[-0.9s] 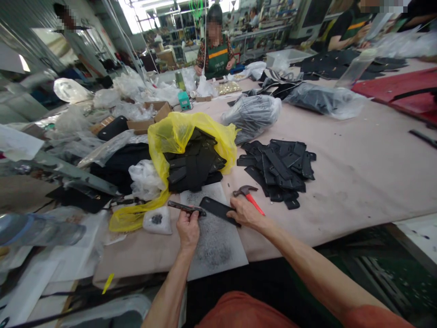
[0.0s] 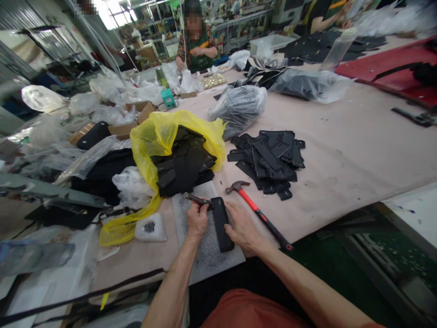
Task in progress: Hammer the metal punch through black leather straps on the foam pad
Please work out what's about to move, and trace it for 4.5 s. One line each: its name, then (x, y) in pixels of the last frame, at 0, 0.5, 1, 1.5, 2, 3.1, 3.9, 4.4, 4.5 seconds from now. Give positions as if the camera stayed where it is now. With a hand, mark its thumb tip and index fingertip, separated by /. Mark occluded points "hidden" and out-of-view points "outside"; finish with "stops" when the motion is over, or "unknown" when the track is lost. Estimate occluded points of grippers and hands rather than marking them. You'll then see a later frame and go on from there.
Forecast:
metal punch: (197, 200) (197, 201) (200, 200) (206, 200) (212, 200) (214, 196) (214, 197) stops
red and black claw hammer: (258, 211) (258, 211) (258, 211) (258, 211) (258, 211) (287, 140) (311, 148) (254, 201) (248, 198)
left hand: (206, 204)/(206, 200) (206, 204)/(205, 201) (210, 203)/(211, 200) (211, 203)/(213, 201) (213, 203)/(216, 200) (214, 205)/(217, 204) stops
right hand: (227, 225)/(224, 207) (227, 230)/(220, 206) (225, 228)/(221, 206) (224, 228)/(221, 206) (224, 228)/(221, 206) (273, 167)/(271, 175) (279, 170)/(274, 181) (255, 202)/(254, 207) (242, 211)/(240, 201)

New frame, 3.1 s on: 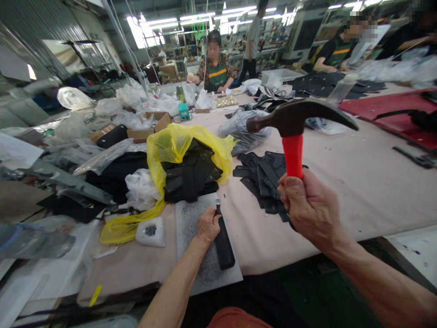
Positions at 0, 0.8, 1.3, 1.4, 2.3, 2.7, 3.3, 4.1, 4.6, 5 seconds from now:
metal punch: (218, 208) (218, 209) (216, 211) (216, 211) (202, 212) (202, 211) (203, 212) (201, 215) (202, 217) (204, 221)
red and black claw hammer: (294, 164) (315, 175) (256, 219) (250, 214) (259, 227) stops
black leather strap: (223, 241) (223, 241) (223, 241) (223, 241) (224, 240) (223, 241) (222, 239) (223, 229) (217, 211) (217, 211)
left hand: (217, 216)/(220, 215) (217, 216)/(221, 215) (217, 215)/(219, 215) (219, 216)/(220, 215) (211, 217)/(212, 215) (211, 217)/(211, 217) (211, 217)/(212, 216) (211, 218)/(212, 216) (212, 223)/(215, 220) (215, 225)/(217, 221)
right hand: (280, 186)/(277, 194) (286, 190)/(281, 199) (258, 219)/(256, 224) (244, 227)/(243, 215) (225, 229)/(222, 220) (221, 218)/(219, 217) (280, 281)/(275, 283) (225, 254)/(223, 228) (223, 230)/(220, 212) (224, 229)/(222, 211)

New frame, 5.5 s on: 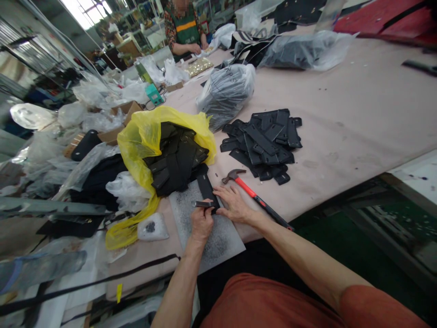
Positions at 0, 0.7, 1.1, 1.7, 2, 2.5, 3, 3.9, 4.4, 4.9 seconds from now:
metal punch: (203, 205) (211, 201) (211, 200) (212, 199) (213, 203) (206, 202) (184, 203) (186, 213) stops
red and black claw hammer: (256, 197) (256, 204) (256, 168) (240, 167) (248, 201) (245, 191) (244, 199) stops
black leather strap: (208, 193) (206, 194) (206, 194) (206, 194) (206, 194) (206, 194) (207, 195) (217, 192) (249, 148) (258, 143)
left hand: (209, 207)/(212, 202) (211, 208)/(213, 206) (211, 208)/(214, 206) (211, 208)/(214, 206) (212, 208)/(214, 206) (210, 208)/(213, 205) (196, 206)/(197, 205) (193, 214)/(196, 212) stops
right hand: (218, 210)/(213, 193) (248, 208)/(250, 209) (250, 192)/(255, 197) (241, 194)/(255, 198) (246, 207)/(260, 209) (232, 204)/(227, 192) (218, 210)/(212, 197) (226, 198)/(224, 200) (217, 147)/(218, 144) (170, 188)/(172, 172)

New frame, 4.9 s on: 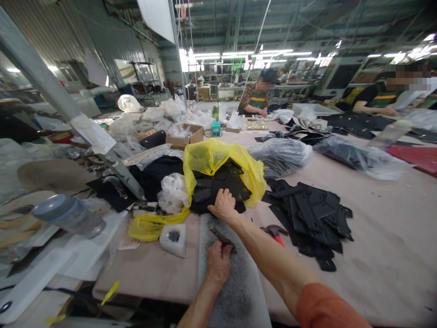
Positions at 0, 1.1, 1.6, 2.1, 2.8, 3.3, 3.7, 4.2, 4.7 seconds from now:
metal punch: (223, 239) (219, 236) (206, 238) (205, 238) (212, 238) (212, 236) (217, 241) (193, 250) (215, 234)
black leather strap: hidden (235, 227) (234, 236) (233, 235) (237, 235) (255, 260) (250, 263) (248, 264) (245, 261)
left hand: (227, 246)/(230, 246) (229, 244)/(230, 243) (218, 240)/(218, 242) (217, 241)/(217, 242) (223, 244)/(222, 244) (225, 243)/(223, 245) (228, 249)/(227, 247) (206, 253)/(202, 250) (227, 241)/(225, 237)
right hand: (211, 206)/(220, 194) (246, 223)/(237, 221) (249, 231)/(245, 224) (234, 237)/(242, 232) (241, 249)/(246, 241) (264, 272)/(261, 244) (259, 271)/(257, 251) (249, 254)/(251, 240) (248, 250)/(249, 239)

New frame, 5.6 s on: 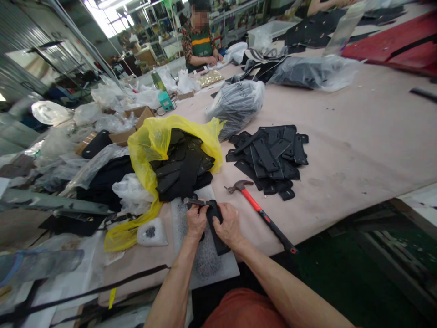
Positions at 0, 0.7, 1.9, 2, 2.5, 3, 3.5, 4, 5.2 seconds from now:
metal punch: (198, 202) (202, 201) (211, 201) (210, 198) (209, 198) (208, 200) (200, 197) (200, 195) (204, 200)
red and black claw hammer: (260, 210) (260, 210) (234, 202) (238, 182) (272, 151) (253, 197) (259, 205) stops
right hand: (217, 217)/(215, 206) (217, 217)/(215, 205) (229, 204)/(243, 211) (232, 196)/(243, 204) (241, 177)/(242, 187) (251, 199)/(251, 200) (219, 217)/(218, 213) (219, 217)/(218, 211) (219, 217)/(218, 206)

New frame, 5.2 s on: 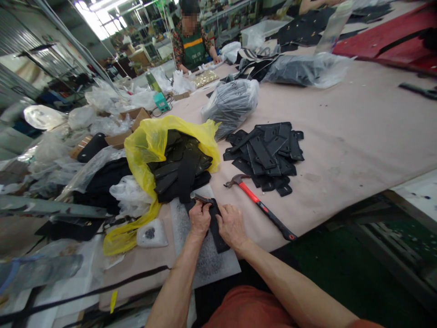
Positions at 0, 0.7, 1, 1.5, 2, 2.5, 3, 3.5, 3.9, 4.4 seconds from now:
metal punch: (203, 200) (207, 199) (207, 199) (207, 196) (208, 197) (205, 196) (201, 194) (188, 201) (190, 205) (202, 220)
red and black claw hammer: (259, 202) (254, 200) (255, 201) (236, 183) (241, 186) (252, 191) (255, 207) stops
black leather strap: (218, 226) (219, 227) (219, 227) (219, 227) (219, 227) (219, 227) (218, 227) (218, 226) (214, 213) (212, 208)
left hand: (207, 203)/(210, 201) (208, 204)/(211, 200) (208, 204)/(211, 201) (209, 204)/(211, 202) (209, 204)/(211, 201) (209, 203)/(210, 199) (206, 200)/(209, 199) (198, 206)/(200, 207) (200, 208)/(202, 205) (208, 223)/(211, 218)
right hand: (218, 215)/(217, 205) (250, 206)/(252, 198) (250, 206)/(252, 204) (234, 191)/(230, 186) (240, 193)/(232, 187) (250, 196)/(247, 196) (217, 220)/(213, 207) (217, 218)/(217, 206) (215, 203)/(215, 201) (222, 231)/(220, 218)

